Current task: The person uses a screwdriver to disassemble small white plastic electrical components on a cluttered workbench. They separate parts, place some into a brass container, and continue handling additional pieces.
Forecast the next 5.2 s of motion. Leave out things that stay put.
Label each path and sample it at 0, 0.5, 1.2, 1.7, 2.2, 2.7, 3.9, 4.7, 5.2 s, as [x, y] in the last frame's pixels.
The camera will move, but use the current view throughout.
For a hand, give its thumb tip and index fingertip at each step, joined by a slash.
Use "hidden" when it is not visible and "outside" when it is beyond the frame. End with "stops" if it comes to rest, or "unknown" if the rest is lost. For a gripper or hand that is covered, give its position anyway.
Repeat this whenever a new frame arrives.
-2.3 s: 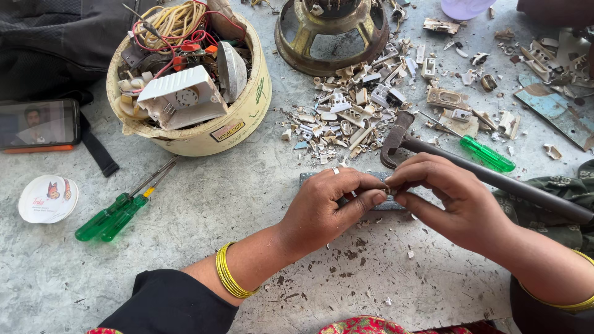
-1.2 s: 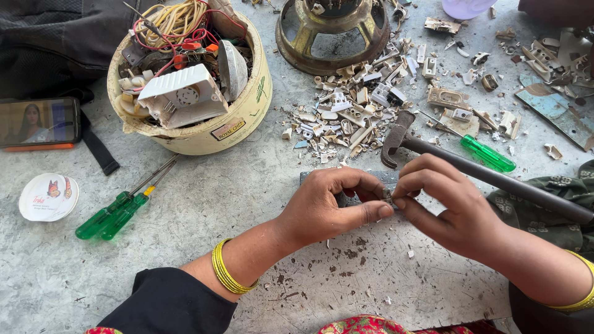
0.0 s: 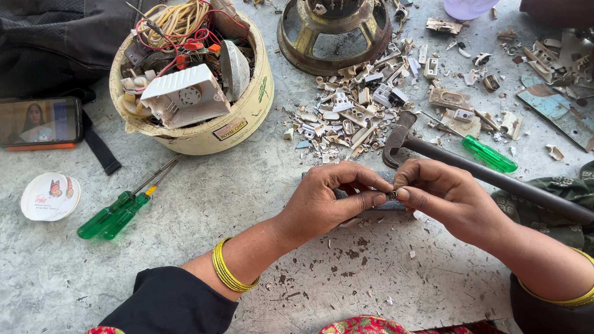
left hand: [380, 201]/[387, 191] [380, 198]/[388, 179] [379, 200]/[386, 179] [377, 201]/[386, 183] [381, 206]/[387, 181] [385, 209]/[383, 188] [386, 218]/[388, 197] [381, 203]/[380, 189] [380, 203]/[380, 188]
right hand: [405, 197]/[394, 192] [401, 205]/[395, 184] [397, 201]/[395, 183] [392, 207]/[392, 191] [397, 200]/[397, 184] stops

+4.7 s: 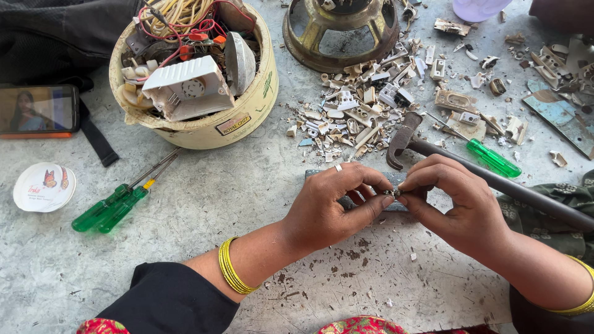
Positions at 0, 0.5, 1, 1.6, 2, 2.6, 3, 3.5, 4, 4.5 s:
left hand: [388, 204]/[388, 189] [387, 203]/[388, 188] [387, 200]/[387, 187] [389, 197]/[381, 200] [393, 195]/[384, 198] [391, 203]/[387, 196] [392, 201]/[388, 194] [389, 207]/[386, 197] [392, 196]/[385, 209] [388, 204]/[386, 202]
right hand: [402, 202]/[405, 186] [404, 206]/[406, 183] [399, 213]/[400, 176] [397, 213]/[398, 193] [397, 213]/[398, 192] [401, 208]/[403, 188] [401, 210]/[402, 189] [403, 210]/[404, 189] [397, 216]/[399, 194] [398, 215]/[401, 194]

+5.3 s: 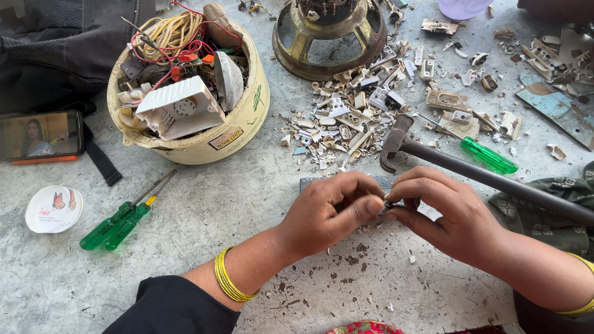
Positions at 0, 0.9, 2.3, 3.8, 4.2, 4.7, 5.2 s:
left hand: [377, 205]/[378, 201] [379, 209]/[378, 197] [380, 212]/[381, 198] [376, 214]/[383, 195] [376, 213]/[379, 192] [375, 209]/[379, 189] [382, 213]/[377, 199]

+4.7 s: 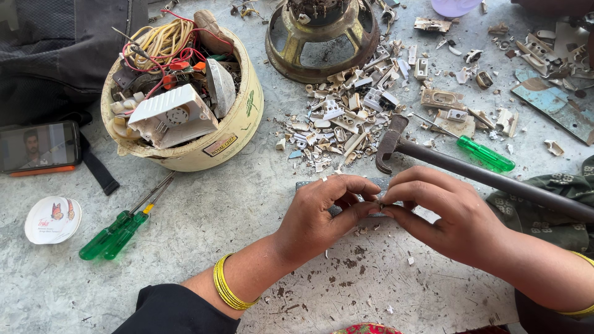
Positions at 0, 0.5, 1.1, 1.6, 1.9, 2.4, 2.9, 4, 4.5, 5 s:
small metal electrical terminal: [381, 206] [382, 204] [382, 206] [381, 205] [383, 205] [383, 206] [379, 203] [380, 194] [388, 198] [389, 195]
left hand: [371, 210]/[375, 190] [378, 214]/[373, 200] [377, 219]/[372, 200] [378, 205]/[376, 200] [378, 213]/[379, 205] [374, 208]/[373, 200] [373, 207]/[370, 198] [371, 203]/[368, 190] [369, 213]/[368, 185] [379, 203]/[375, 191]
right hand: [389, 216]/[386, 197] [393, 217]/[392, 201] [391, 219]/[390, 201] [392, 216]/[390, 201] [391, 218]/[389, 203] [392, 218]/[390, 204] [387, 217]/[384, 202] [384, 215]/[384, 188] [403, 207]/[399, 187] [405, 203]/[399, 185]

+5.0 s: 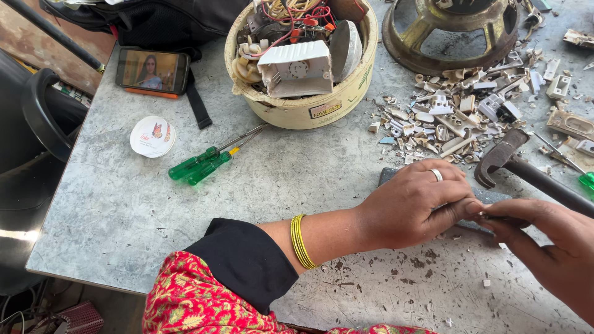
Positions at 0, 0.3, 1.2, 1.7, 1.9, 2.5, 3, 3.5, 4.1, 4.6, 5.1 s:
right hand: [494, 228]/[492, 207] [492, 226]/[491, 205] [492, 227]/[492, 204] [495, 226]/[496, 205] [494, 227]/[496, 206] [494, 228]/[495, 206] [495, 229]/[497, 206] [481, 237]/[491, 204] [490, 232]/[491, 215] [485, 235]/[488, 212] [493, 234]/[493, 217]

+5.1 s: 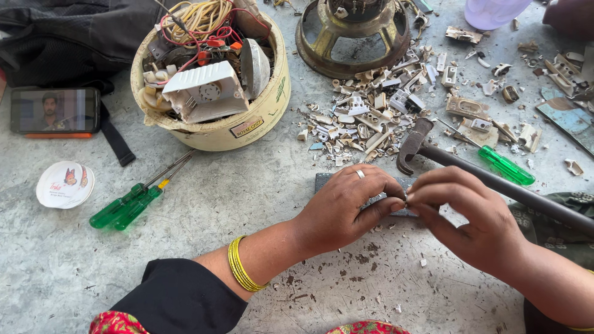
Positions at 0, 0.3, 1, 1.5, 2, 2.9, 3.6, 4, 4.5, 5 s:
left hand: [401, 209]/[401, 197] [398, 209]/[398, 196] [399, 209]/[399, 196] [399, 209]/[399, 197] [399, 207]/[399, 196] [400, 206]/[400, 201] [402, 200]/[398, 197] [404, 209]/[400, 206] [401, 211]/[398, 206] [399, 222]/[395, 209]

